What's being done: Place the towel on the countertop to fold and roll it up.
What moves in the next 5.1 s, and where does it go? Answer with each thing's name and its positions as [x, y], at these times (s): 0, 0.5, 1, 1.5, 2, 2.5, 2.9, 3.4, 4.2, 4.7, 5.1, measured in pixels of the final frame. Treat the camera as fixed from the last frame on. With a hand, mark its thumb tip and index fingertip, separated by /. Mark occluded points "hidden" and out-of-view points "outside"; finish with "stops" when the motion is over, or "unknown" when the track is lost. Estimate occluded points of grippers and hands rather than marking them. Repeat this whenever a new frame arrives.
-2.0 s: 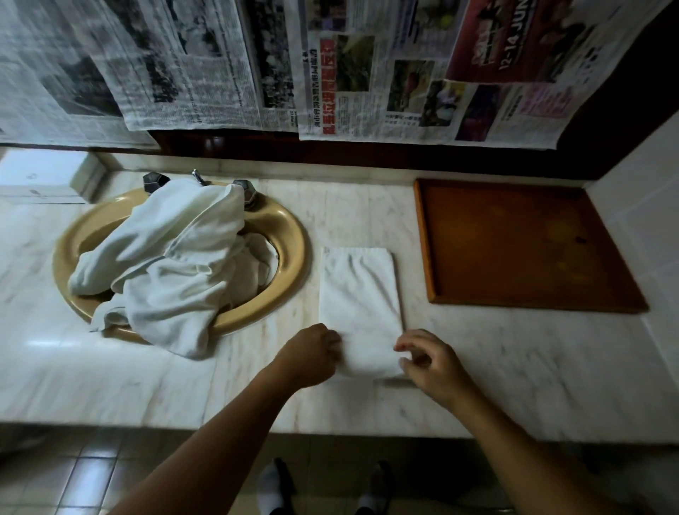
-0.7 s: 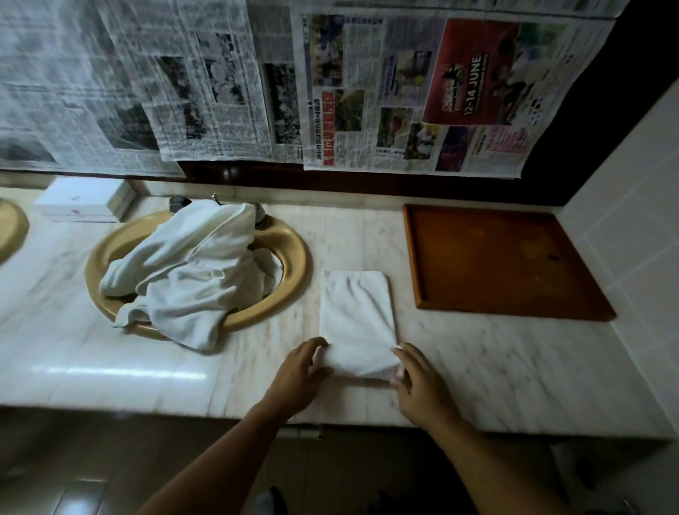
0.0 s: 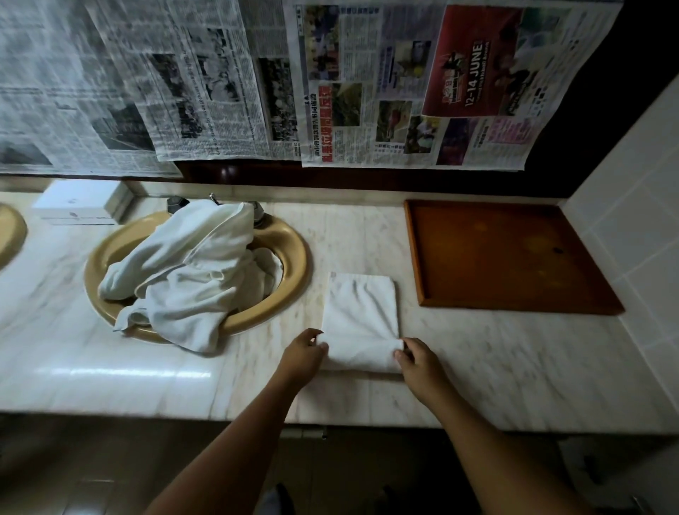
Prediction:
white hand towel: [362, 327] [362, 324] [363, 323] [362, 323] [362, 320] [362, 318] [362, 314] [362, 311] [365, 301] [365, 306] [361, 313]
left hand: [325, 345]/[324, 334] [334, 363]/[329, 329] [338, 349]/[338, 328] [336, 336]/[331, 320] [333, 327]/[324, 317] [330, 326]/[322, 312] [328, 312]/[321, 314] [330, 307]/[321, 304] [339, 301]/[337, 291] [339, 288]/[336, 295] [338, 290]/[333, 297]
right hand: [396, 349]/[398, 339] [399, 339]/[400, 337] [401, 336]/[404, 335] [394, 344]/[397, 326] [393, 336]/[397, 321] [393, 327]/[395, 314] [396, 313]/[392, 312] [387, 333]/[393, 308] [390, 296]/[395, 294] [393, 291]/[396, 287] [380, 309]/[384, 298]

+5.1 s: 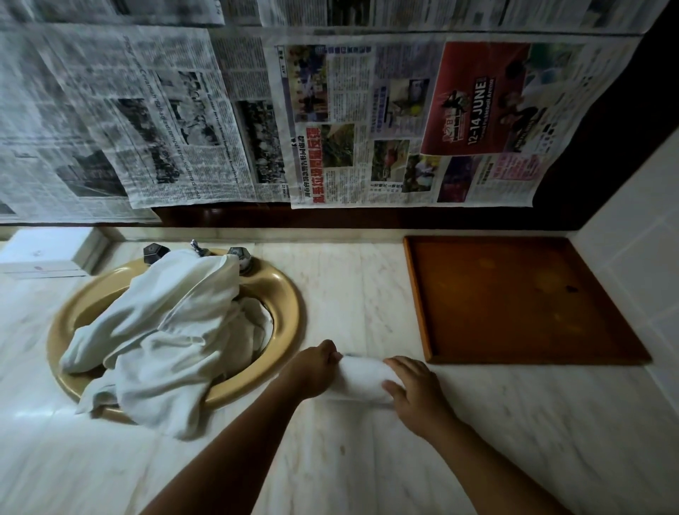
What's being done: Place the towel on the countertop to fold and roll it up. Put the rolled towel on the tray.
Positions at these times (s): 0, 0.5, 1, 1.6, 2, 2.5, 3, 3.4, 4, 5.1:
white hand towel: [362, 379] [367, 376] [363, 367] [448, 274] [451, 238] [446, 241] [449, 238] [458, 233] [447, 237] [447, 237]
white hand towel: [157, 299] [157, 299] [157, 299] [157, 299] [157, 299] [157, 299] [157, 299] [157, 299] [163, 315] [200, 180]
left hand: [335, 351]/[330, 358] [343, 408]/[352, 351] [335, 387]/[347, 345] [419, 291]/[426, 260] [428, 256]/[433, 228] [428, 264]/[422, 237] [432, 255]/[428, 239] [430, 245]/[427, 224] [213, 283]/[204, 268] outside/[2, 17]
right hand: [384, 376]/[387, 358] [383, 367]/[382, 356] [390, 396]/[385, 346] [467, 292]/[458, 254] [471, 254]/[463, 227] [463, 269]/[464, 235] [468, 257]/[468, 235] [487, 250]/[482, 221] [328, 248]/[307, 239] outside

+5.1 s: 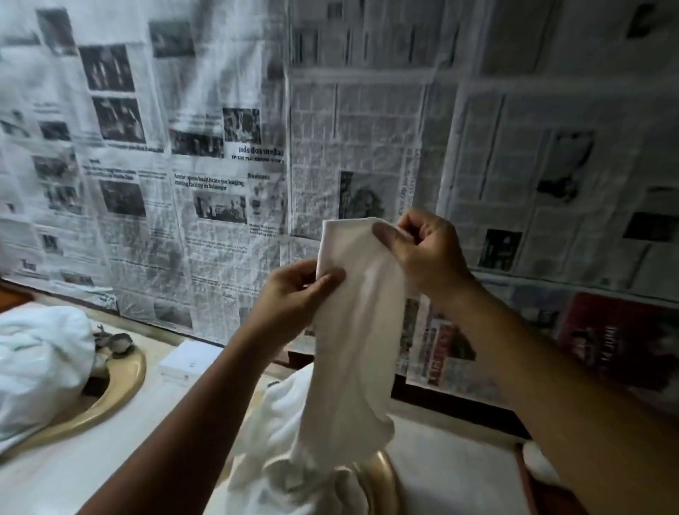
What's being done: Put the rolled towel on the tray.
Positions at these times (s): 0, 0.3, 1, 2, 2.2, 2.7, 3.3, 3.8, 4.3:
white hand towel: [352, 345] [402, 315] [501, 347] [502, 307] [506, 304] [517, 309] [506, 326] [487, 314] [533, 310]
left hand: [340, 272]/[343, 276] [402, 172]/[408, 151] [447, 273]/[425, 281] [474, 133]/[488, 131] [554, 100]/[583, 100] [639, 134]/[665, 121] [603, 195]/[586, 191] [550, 147]/[513, 160] [555, 117]/[520, 132]
right hand: [375, 224]/[406, 248] [457, 182]/[498, 206] [661, 152]/[644, 163] outside outside [661, 170]/[672, 133] [595, 188]/[613, 136] [668, 179]/outside outside

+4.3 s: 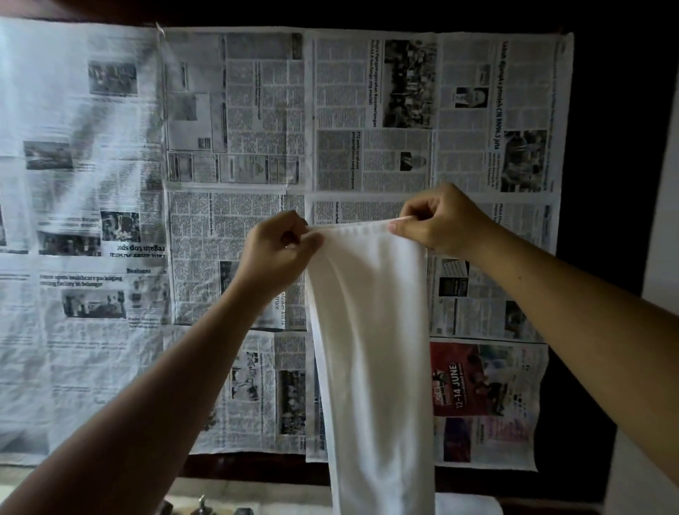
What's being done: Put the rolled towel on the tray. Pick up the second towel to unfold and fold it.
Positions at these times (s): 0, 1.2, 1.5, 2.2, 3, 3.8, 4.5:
white hand towel: [376, 366] [404, 363] [400, 368] [385, 398] outside outside outside
left hand: [320, 234]/[307, 241] [344, 227]/[336, 224] [342, 236]/[332, 225] [333, 275]/[333, 275] outside outside outside
right hand: [389, 224]/[414, 238] [420, 209]/[439, 200] [428, 228]/[426, 219] [400, 276]/[400, 272] outside outside outside

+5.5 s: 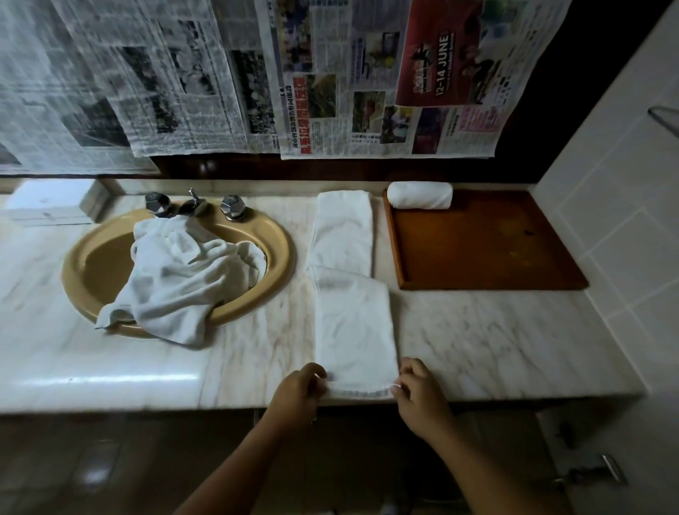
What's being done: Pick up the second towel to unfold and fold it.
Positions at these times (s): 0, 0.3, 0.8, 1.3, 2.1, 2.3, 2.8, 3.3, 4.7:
left hand: [321, 385]/[325, 380] [320, 394]/[320, 389] [322, 414]/[328, 391] [323, 391]/[322, 387] [326, 412]/[324, 391] [319, 423]/[320, 395] [313, 403]/[320, 392] [310, 380]/[310, 376] [315, 379]/[315, 366]
right hand: [392, 388]/[400, 394] [392, 388]/[397, 383] [396, 400]/[394, 392] [397, 383]/[397, 377] [397, 403]/[394, 387] [394, 407]/[393, 395] [391, 396]/[394, 395] [384, 382]/[386, 381] [388, 377]/[384, 367]

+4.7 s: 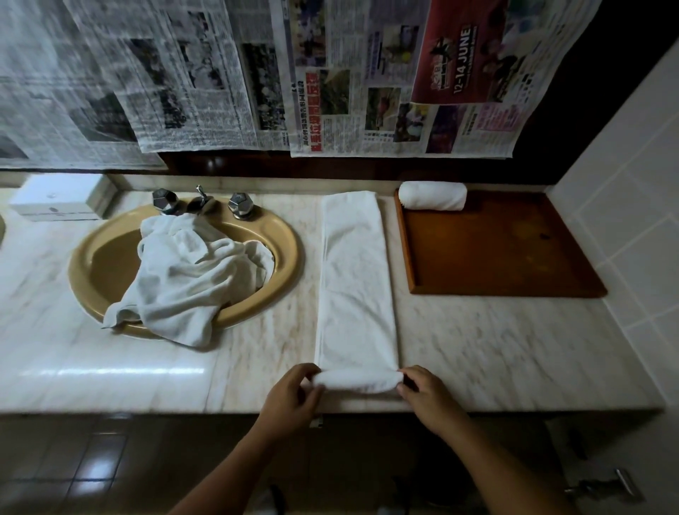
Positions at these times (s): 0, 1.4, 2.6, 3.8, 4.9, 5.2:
left hand: [324, 386]/[323, 372] [324, 386]/[327, 360] [330, 347]/[323, 346] [346, 366]/[331, 347] [344, 386]/[337, 360] [331, 387]/[333, 356]
right hand: [398, 384]/[394, 373] [394, 384]/[391, 360] [396, 353]/[400, 363] [403, 349]/[400, 351] [393, 348]/[405, 367] [379, 379]/[388, 359]

